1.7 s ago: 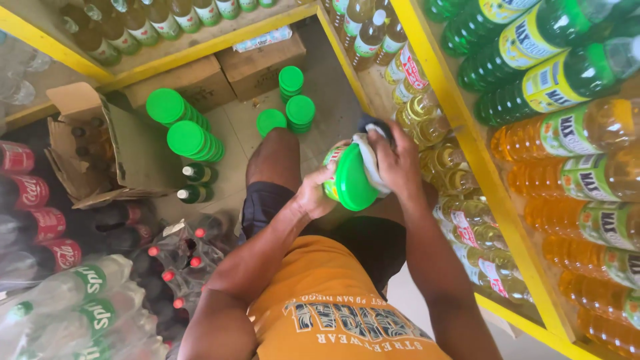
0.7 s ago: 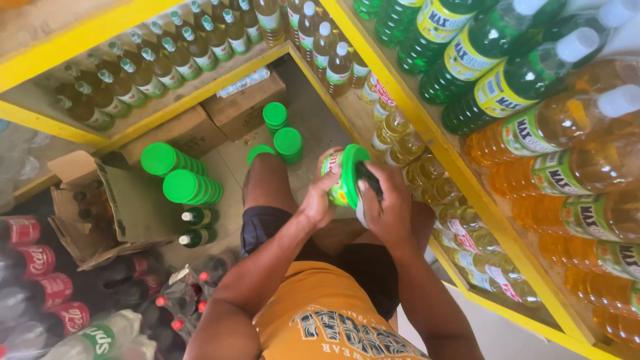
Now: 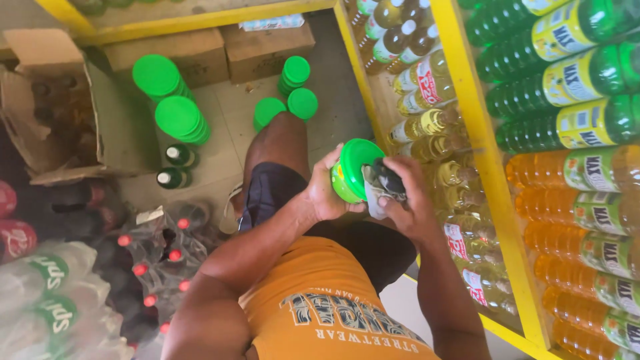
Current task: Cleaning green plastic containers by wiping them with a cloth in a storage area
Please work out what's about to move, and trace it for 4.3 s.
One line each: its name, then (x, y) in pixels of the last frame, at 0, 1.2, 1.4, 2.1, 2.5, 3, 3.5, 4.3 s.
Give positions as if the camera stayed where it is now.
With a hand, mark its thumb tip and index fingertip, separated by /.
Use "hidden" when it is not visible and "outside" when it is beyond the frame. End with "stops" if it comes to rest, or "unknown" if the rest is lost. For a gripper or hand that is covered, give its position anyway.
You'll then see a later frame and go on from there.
green-lidded plastic tub: (356, 171) (343, 185) (333, 166) (334, 168) (336, 167) (343, 171) (339, 180) (340, 174)
grey and black cloth: (382, 187) (380, 179) (385, 189) (362, 187) (355, 193) (343, 189) (366, 179) (352, 185)
left hand: (341, 136)/(363, 165) (328, 163)/(345, 179) (309, 140)/(337, 161) (308, 142)/(335, 158) (311, 143)/(333, 156) (336, 168)/(340, 148) (331, 164)/(341, 151) (325, 152)/(339, 158)
right hand: (379, 198)/(388, 156) (377, 172)/(380, 156) (394, 179)/(397, 170) (363, 183)/(377, 162) (347, 193)/(369, 170) (335, 181)/(346, 166) (359, 150)/(364, 152) (347, 189)/(370, 161)

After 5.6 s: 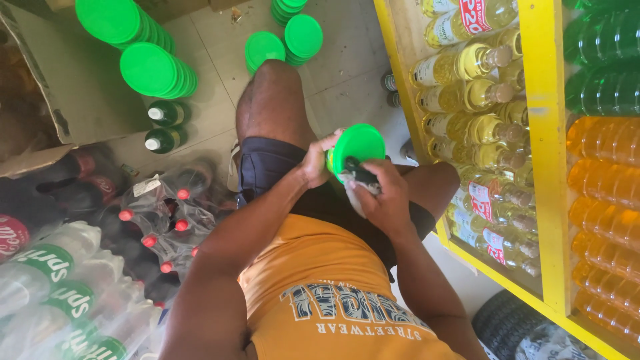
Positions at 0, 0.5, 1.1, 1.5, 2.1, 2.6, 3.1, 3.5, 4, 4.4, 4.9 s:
green-lidded plastic tub: (355, 152) (354, 155) (348, 156) (346, 154) (342, 138) (352, 172) (349, 140) (354, 175) (355, 174) (351, 145) (351, 179)
grey and black cloth: (357, 182) (355, 181) (344, 198) (415, 163) (364, 171) (378, 160) (366, 167) (372, 157) (375, 155) (375, 170) (376, 165)
left hand: (340, 128)/(351, 138) (339, 131)/(352, 141) (334, 130)/(346, 134) (326, 126)/(342, 132) (313, 120)/(332, 123) (359, 175)/(355, 137) (340, 135)/(334, 114) (362, 180)/(360, 147) (357, 176)/(356, 145) (349, 148)/(338, 119) (354, 164)/(341, 136)
right hand: (352, 184)/(364, 164) (346, 183)/(354, 168) (343, 201)/(343, 185) (411, 166)/(431, 144) (359, 159)/(372, 153) (364, 161)/(376, 143) (360, 152)/(371, 150) (362, 163)/(368, 145) (367, 164)/(373, 150) (372, 163)/(378, 161) (369, 165)/(375, 150)

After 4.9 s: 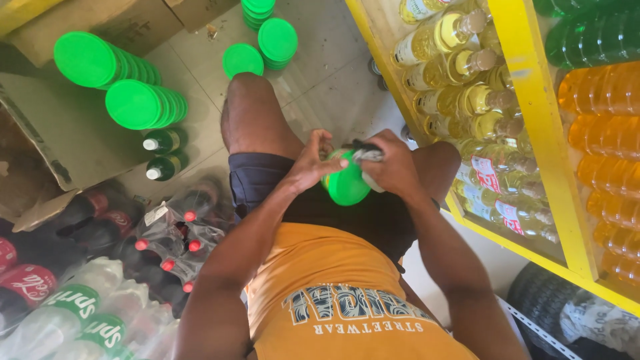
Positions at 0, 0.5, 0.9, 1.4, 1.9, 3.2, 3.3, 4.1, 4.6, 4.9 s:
green-lidded plastic tub: (346, 177) (341, 155) (322, 123) (324, 143) (331, 167) (319, 142) (321, 142) (321, 144) (319, 137) (320, 137)
grey and black cloth: (368, 160) (373, 148) (341, 194) (340, 165) (351, 144) (326, 148) (330, 146) (330, 147) (349, 154) (356, 150)
left hand: (346, 162)/(331, 136) (333, 143)/(321, 121) (296, 117)/(300, 110) (305, 123)/(316, 115) (319, 135)/(332, 132) (309, 122)/(326, 123) (317, 132)/(327, 125) (310, 126)/(327, 130) (290, 120)/(314, 117) (290, 120)/(314, 117)
right hand: (361, 161)/(364, 145) (365, 148)/(373, 134) (334, 188)/(342, 178) (331, 172)/(341, 151) (350, 126)/(341, 122) (319, 159)/(325, 131) (331, 140)/(333, 120) (326, 138)/(327, 118) (360, 129)/(344, 129) (378, 128)/(365, 128)

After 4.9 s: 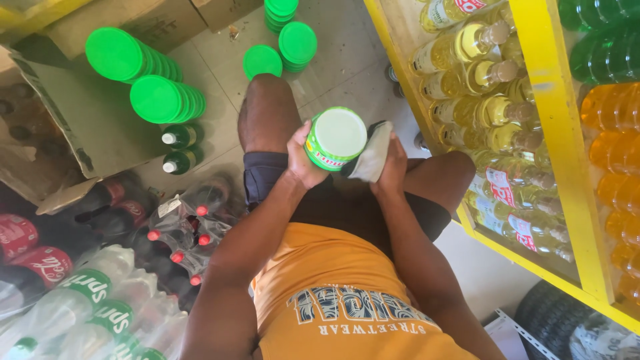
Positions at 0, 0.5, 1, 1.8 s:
grey and black cloth: (370, 154) (341, 152) (339, 138) (367, 156)
left hand: (306, 121)/(330, 119) (313, 118)/(334, 119) (320, 132)/(324, 106) (321, 125)/(332, 113)
right hand: (393, 134)/(380, 133) (329, 164)/(345, 136) (337, 137)/(339, 115) (385, 130)/(366, 119)

